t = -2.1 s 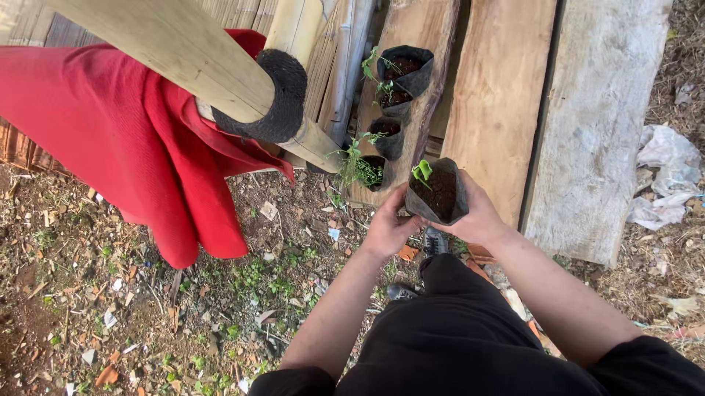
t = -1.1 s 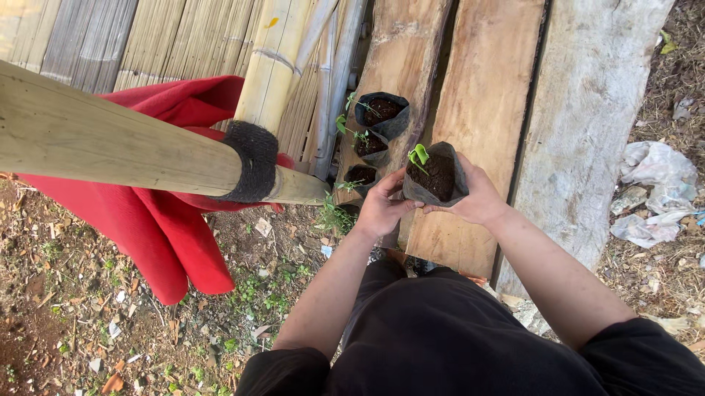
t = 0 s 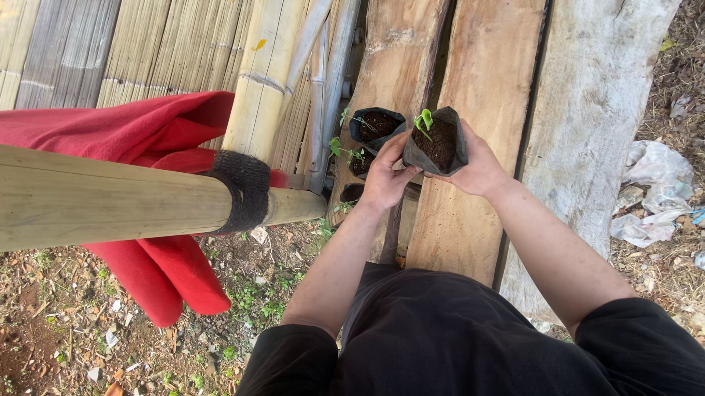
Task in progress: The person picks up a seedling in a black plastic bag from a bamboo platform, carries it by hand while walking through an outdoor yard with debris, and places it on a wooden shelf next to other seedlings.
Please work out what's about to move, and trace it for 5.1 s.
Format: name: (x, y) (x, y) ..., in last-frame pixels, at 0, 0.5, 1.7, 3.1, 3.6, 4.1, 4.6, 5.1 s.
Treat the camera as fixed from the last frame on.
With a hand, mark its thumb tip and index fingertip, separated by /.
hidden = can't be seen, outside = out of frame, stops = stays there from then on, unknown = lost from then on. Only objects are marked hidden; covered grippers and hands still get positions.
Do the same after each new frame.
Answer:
broad-leaved seedling in black plastic bag: (436, 142) (423, 102) (385, 81) stops
left hand: (419, 169)/(415, 133) (413, 131)/(399, 97) (380, 96)/(378, 79) (372, 84)/(368, 89) (371, 86)/(363, 95) (370, 92)/(367, 100) (375, 96)/(376, 93) (352, 121)/(349, 115)
right hand: (426, 176)/(439, 119) (411, 134)/(429, 83) (387, 99)/(393, 68) (387, 90)/(399, 87) (396, 83)/(406, 88) (403, 75)/(410, 79) (399, 95)/(398, 93) (405, 132)/(401, 120)

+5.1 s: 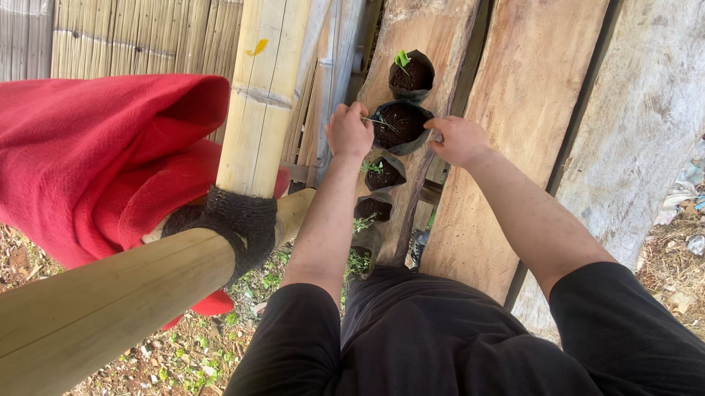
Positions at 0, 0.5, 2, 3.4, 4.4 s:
left hand: (367, 124)/(364, 116) (395, 182)/(391, 167) (432, 282)/(450, 257) outside outside
right hand: (431, 143)/(427, 127) (454, 199)/(452, 188) (425, 304)/(445, 267) outside outside

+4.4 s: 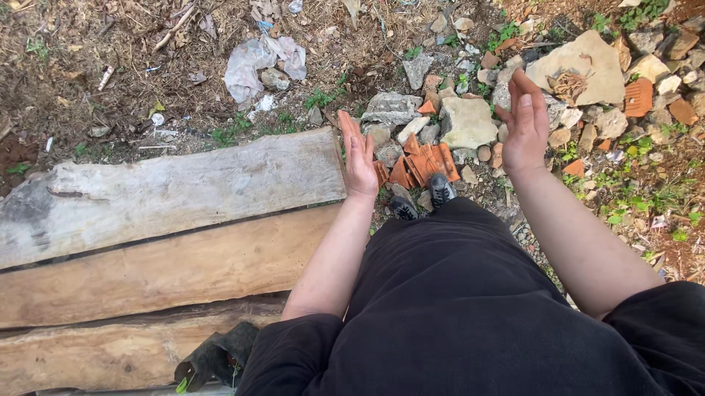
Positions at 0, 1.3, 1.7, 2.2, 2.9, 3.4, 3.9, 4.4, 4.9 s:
left hand: (350, 136)/(338, 112) (354, 125)/(364, 110) (353, 90)/(363, 78) (366, 33)/(375, 21) outside outside outside outside outside
right hand: (527, 97)/(520, 76) (464, 112)/(463, 92) (482, 68)/(478, 50) outside outside outside outside outside outside

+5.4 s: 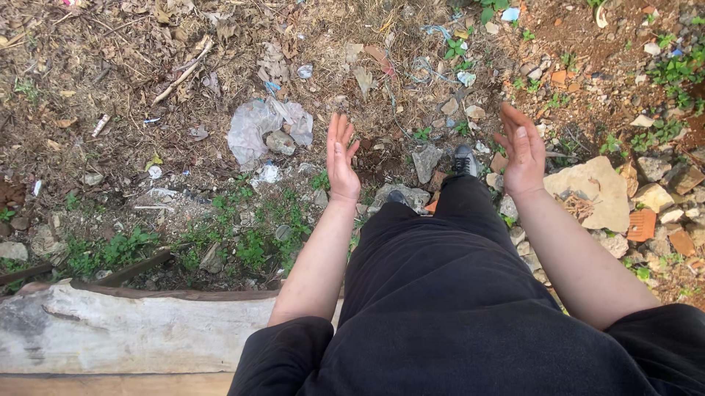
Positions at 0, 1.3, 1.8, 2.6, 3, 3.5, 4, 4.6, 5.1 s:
left hand: (335, 141)/(334, 115) (380, 92)/(368, 82) (306, 46)/(294, 36) (249, 66)/(238, 70) (211, 51)/(204, 60) (188, 35)/(183, 47) (165, 64)/(161, 74) (114, 110)/(109, 116) (103, 129)/(100, 135)
right hand: (522, 129)/(509, 110) outside outside outside outside outside outside/(133, 12) (94, 57)/(93, 65) (68, 79)/(66, 87)

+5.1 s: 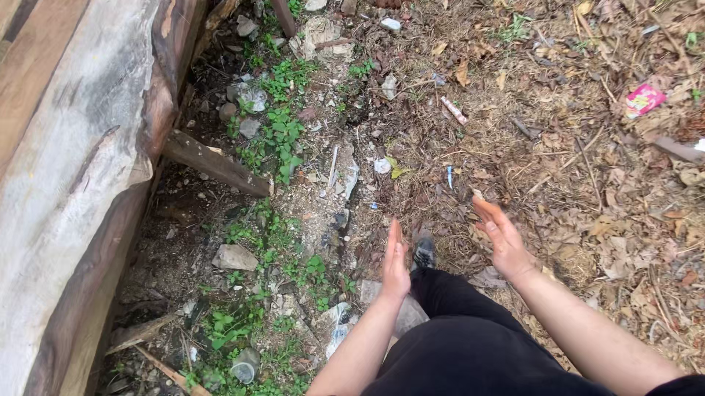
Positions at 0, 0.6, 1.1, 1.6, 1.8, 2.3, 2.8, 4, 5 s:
left hand: (396, 242)/(392, 220) (411, 117)/(407, 100) (414, 98)/(410, 87) (399, 41)/(399, 37) (390, 7)/(391, 5) outside outside outside outside
right hand: (488, 222)/(477, 201) (470, 127)/(461, 118) (487, 102)/(477, 96) (463, 36)/(459, 33) outside outside outside outside outside

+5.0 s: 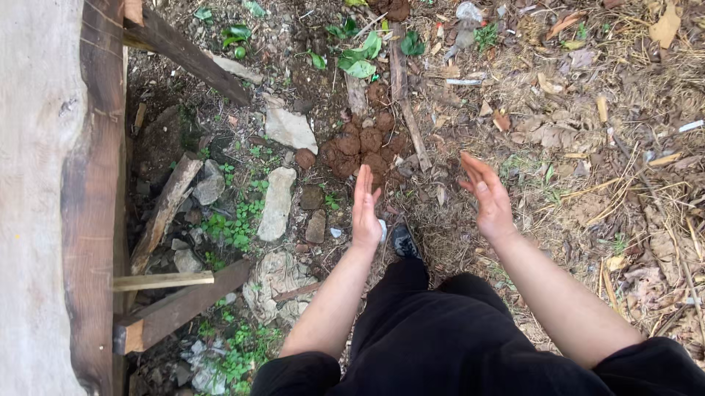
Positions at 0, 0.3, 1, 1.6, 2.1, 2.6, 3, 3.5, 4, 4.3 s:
left hand: (365, 195)/(361, 170) (365, 173)/(362, 149) (404, 45)/(393, 29) outside outside outside outside outside outside outside
right hand: (481, 182)/(469, 158) (501, 167)/(490, 143) (478, 19)/(469, 4) outside outside outside outside outside outside outside

